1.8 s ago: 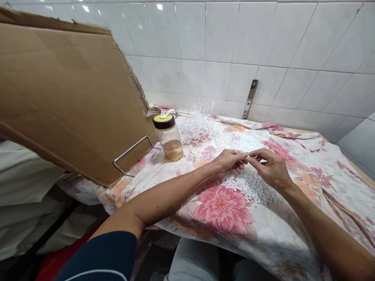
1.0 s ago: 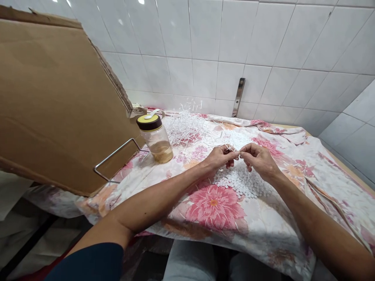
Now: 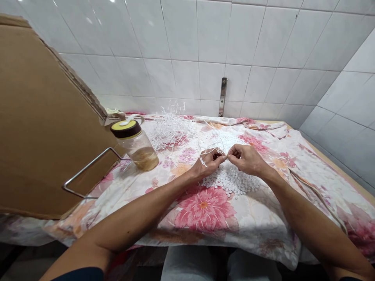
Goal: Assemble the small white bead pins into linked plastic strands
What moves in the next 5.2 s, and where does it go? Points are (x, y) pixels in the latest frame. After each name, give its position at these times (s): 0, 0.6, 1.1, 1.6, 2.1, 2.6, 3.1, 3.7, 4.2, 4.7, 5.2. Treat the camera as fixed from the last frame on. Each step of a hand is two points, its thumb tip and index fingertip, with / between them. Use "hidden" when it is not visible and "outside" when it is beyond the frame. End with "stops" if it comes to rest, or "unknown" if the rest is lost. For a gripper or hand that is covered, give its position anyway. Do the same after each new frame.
white plastic strand with bead pins: (214, 150) (216, 153) (212, 147) (212, 149) (215, 149) (217, 150) (217, 151) (217, 151) (218, 151) (216, 151) (199, 140)
left hand: (227, 157)/(224, 160) (226, 159)/(224, 162) (227, 158)/(223, 160) (223, 150)/(219, 156) (224, 151)/(222, 156) (226, 152)/(223, 158) (225, 150)/(222, 157) (227, 152)/(222, 158) (228, 153)/(223, 160) (226, 153)/(222, 158) (209, 138)/(207, 143)
right hand: (230, 158)/(230, 159) (232, 160)/(230, 160) (238, 148)/(238, 149) (238, 152)/(236, 151) (226, 155)/(227, 152) (226, 154)/(226, 155) (227, 152)/(228, 154) (228, 151)/(230, 155) (226, 154)/(228, 154) (228, 148)/(229, 153) (240, 141)/(240, 145)

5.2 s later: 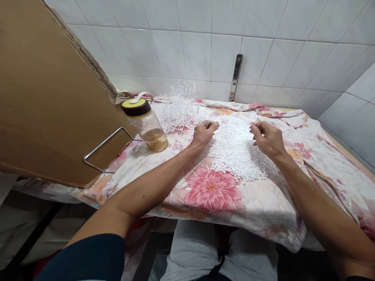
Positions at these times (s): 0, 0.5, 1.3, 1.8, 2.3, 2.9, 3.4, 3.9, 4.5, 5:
white plastic strand with bead pins: (209, 123) (210, 120) (201, 117) (222, 124) (195, 97) hidden hidden hidden hidden hidden
short white plastic strand piece: hidden hidden hidden hidden hidden hidden hidden hidden (217, 105) (229, 112)
left hand: (219, 122)/(216, 128) (221, 119)/(218, 124) (212, 118)/(209, 122) (233, 126)/(229, 130) (207, 102)/(205, 106) (219, 109)/(215, 112) (222, 110)/(219, 114) (217, 109)/(214, 114) (220, 102)/(218, 104) (228, 106)/(230, 109)

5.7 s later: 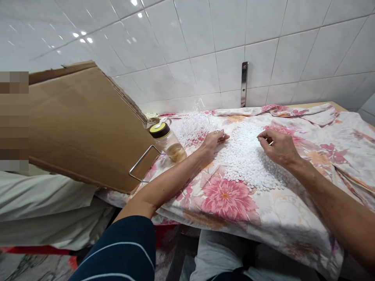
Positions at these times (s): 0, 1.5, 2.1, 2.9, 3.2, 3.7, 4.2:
short white plastic strand piece: (224, 137) (233, 135) (226, 134) (227, 134) (230, 134) (232, 136) (233, 138)
left hand: (225, 130)/(225, 135) (236, 131)/(234, 135) (230, 130)/(227, 134) (231, 130)/(229, 135) (235, 130)/(231, 136) (237, 131)/(235, 138) (238, 133)/(236, 139)
right hand: (261, 139)/(259, 140) (290, 122)/(286, 123) (287, 129)/(284, 130) (288, 131)/(285, 131) (287, 132)/(286, 132) (287, 134)/(286, 135) (288, 135)/(286, 136)

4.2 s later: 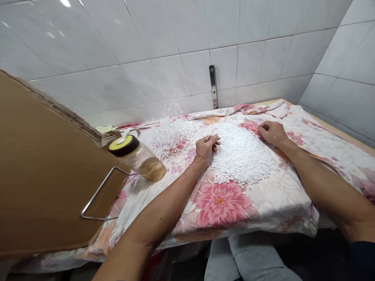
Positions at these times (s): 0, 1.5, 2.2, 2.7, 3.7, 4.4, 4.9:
short white plastic strand piece: (216, 140) (220, 139) (208, 134) (216, 137) (219, 139) (222, 140) (223, 141)
left hand: (220, 134)/(218, 141) (223, 135)/(220, 139) (213, 130)/(211, 136) (221, 133)/(218, 140) (225, 136)/(221, 142) (226, 137)/(224, 144) (226, 138)/(224, 145)
right hand: (261, 129)/(259, 130) (235, 142)/(233, 145) (235, 145)/(235, 145) (235, 143)/(235, 143) (234, 142)/(234, 143) (226, 140)/(225, 141) (228, 144)/(229, 143)

